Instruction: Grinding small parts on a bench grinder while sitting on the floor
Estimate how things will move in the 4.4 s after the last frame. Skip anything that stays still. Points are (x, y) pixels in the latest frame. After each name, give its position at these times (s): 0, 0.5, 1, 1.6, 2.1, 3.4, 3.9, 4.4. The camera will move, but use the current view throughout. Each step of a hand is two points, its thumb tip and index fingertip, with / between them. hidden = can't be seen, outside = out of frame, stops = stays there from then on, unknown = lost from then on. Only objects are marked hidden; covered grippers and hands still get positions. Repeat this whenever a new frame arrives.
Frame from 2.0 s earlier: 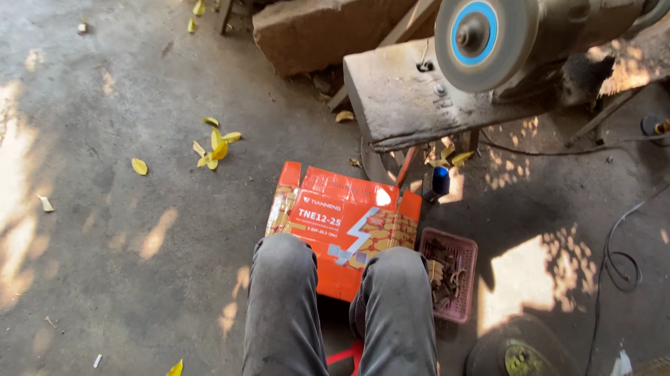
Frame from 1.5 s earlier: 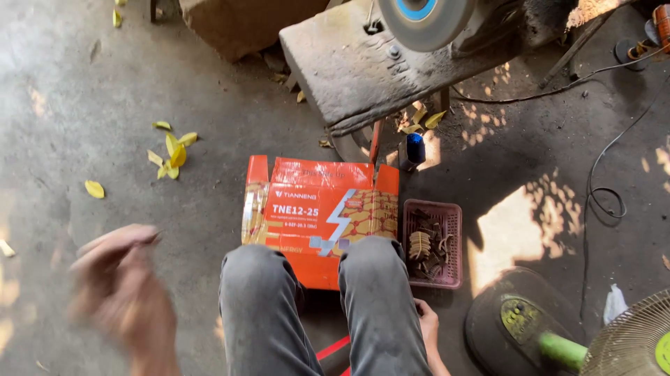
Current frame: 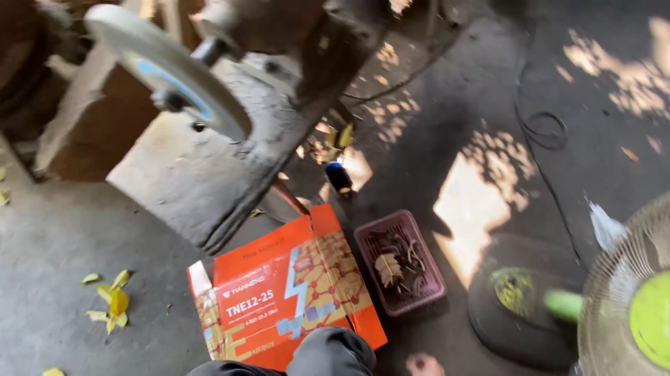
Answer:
pink plastic basket: (399, 262) (399, 262) (393, 260) (416, 275) (417, 292) (441, 210) (443, 203) (443, 203)
pile of loose dark curved wood pieces: (404, 265) (404, 265) (399, 262) (424, 281) (407, 293) (386, 255) (386, 255) (395, 253)
bundle of curved wooden pieces: (388, 268) (388, 268) (384, 267) (403, 277) hidden (435, 257) stops

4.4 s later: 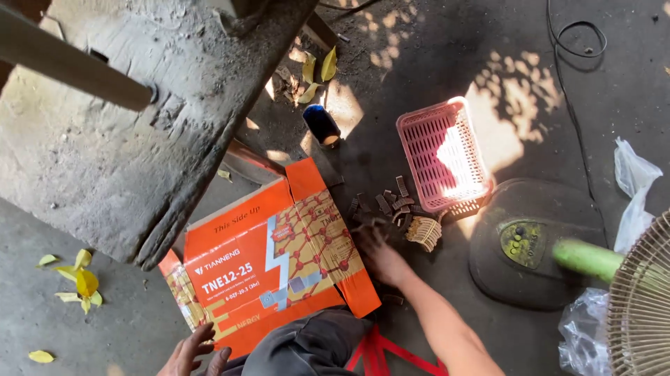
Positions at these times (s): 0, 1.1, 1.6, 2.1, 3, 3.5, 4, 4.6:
bundle of curved wooden pieces: (424, 233) (424, 233) (424, 233) (428, 226) outside outside outside outside
right hand: (373, 267)/(358, 248) (377, 269)/(371, 259) (349, 198)/(342, 189) (402, 239)/(404, 223) (454, 313)/(442, 248) (488, 331)/(445, 281) (467, 372)/(458, 295) (480, 334)/(463, 290)

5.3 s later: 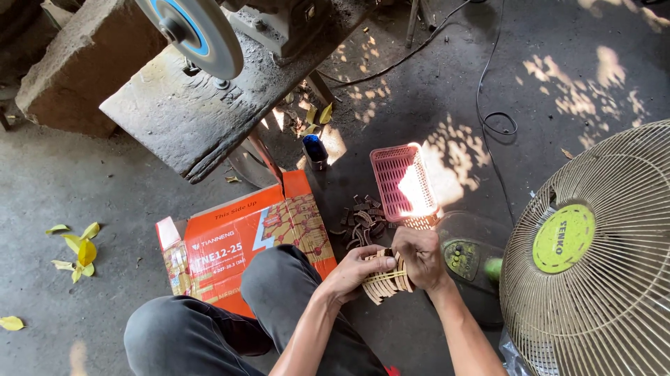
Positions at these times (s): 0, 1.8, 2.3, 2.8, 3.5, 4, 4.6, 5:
bundle of curved wooden pieces: (385, 278) hidden hidden hidden (393, 263) stops
small stack of curved wooden pieces: hidden hidden hidden hidden (279, 283) (289, 309) (227, 266) (242, 169)
left hand: (394, 262)/(393, 256) (404, 302)/(393, 252) unknown

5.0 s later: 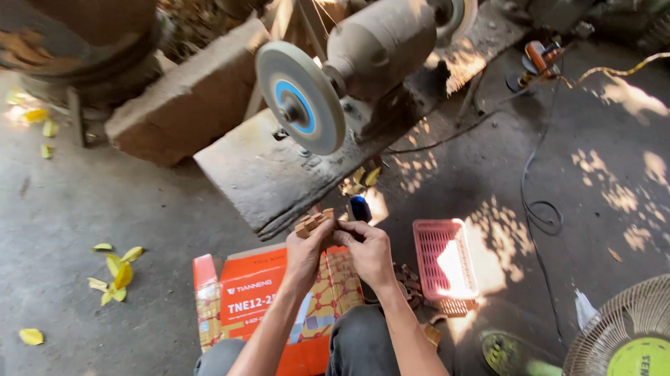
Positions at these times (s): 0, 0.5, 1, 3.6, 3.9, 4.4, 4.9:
small stack of curved wooden pieces: (315, 225) (332, 250) (323, 252) (270, 290) (328, 234) (319, 198) (316, 197)
single curved wooden piece: hidden hidden hidden hidden (346, 219) (334, 182) (330, 181)
left hand: (333, 222)/(330, 221) (336, 231)/(341, 244) (329, 244)/(328, 242) (295, 288)/(293, 281) (350, 235)/(348, 234) (338, 199)/(337, 197) (336, 197)/(336, 198)
right hand: (331, 237)/(334, 225) (371, 253)/(374, 246) (410, 322)/(420, 328) (433, 335)/(435, 342) (368, 232)/(364, 221) (337, 186)/(335, 181) (334, 183)/(331, 181)

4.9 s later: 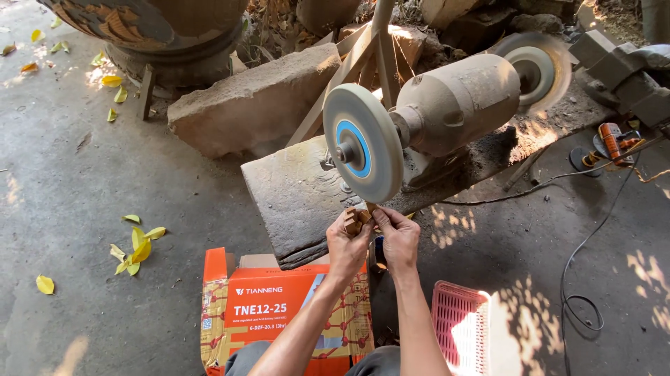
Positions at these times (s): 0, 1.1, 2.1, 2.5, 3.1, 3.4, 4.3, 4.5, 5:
left hand: (372, 225)/(373, 227) (381, 224)/(379, 227) (379, 229)/(378, 235) (379, 227)/(379, 232) (363, 231)/(360, 227) (363, 227)/(358, 226) (377, 212)/(373, 217) (378, 215)/(375, 217) (365, 220)/(362, 222)
right hand: (373, 211)/(372, 207) (380, 211)/(379, 209) (379, 216)/(377, 212) (380, 214)/(379, 211) (364, 221)/(363, 218) (369, 217)/(365, 214) (385, 205)/(390, 208) (389, 207)/(392, 207) (372, 214)/(370, 213)

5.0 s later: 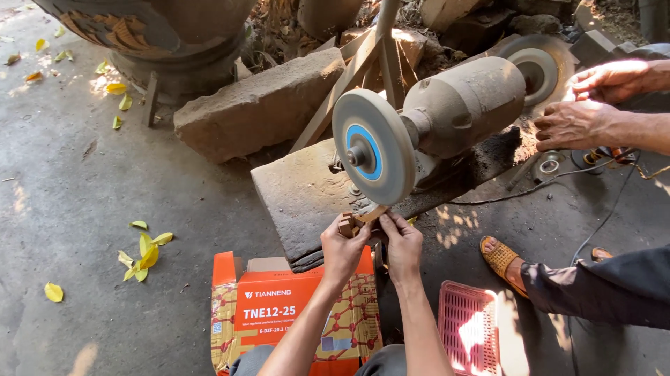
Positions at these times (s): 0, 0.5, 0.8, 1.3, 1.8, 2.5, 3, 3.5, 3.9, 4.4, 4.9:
right hand: (379, 218)/(377, 217) (382, 228)/(380, 211) (381, 229)/(379, 209) (381, 232)/(382, 210) (379, 229)/(380, 221) (394, 215)/(396, 210) (382, 223)/(382, 218) (374, 234)/(374, 217) (378, 231)/(380, 209) (378, 232)/(381, 210) (384, 227)/(383, 222)

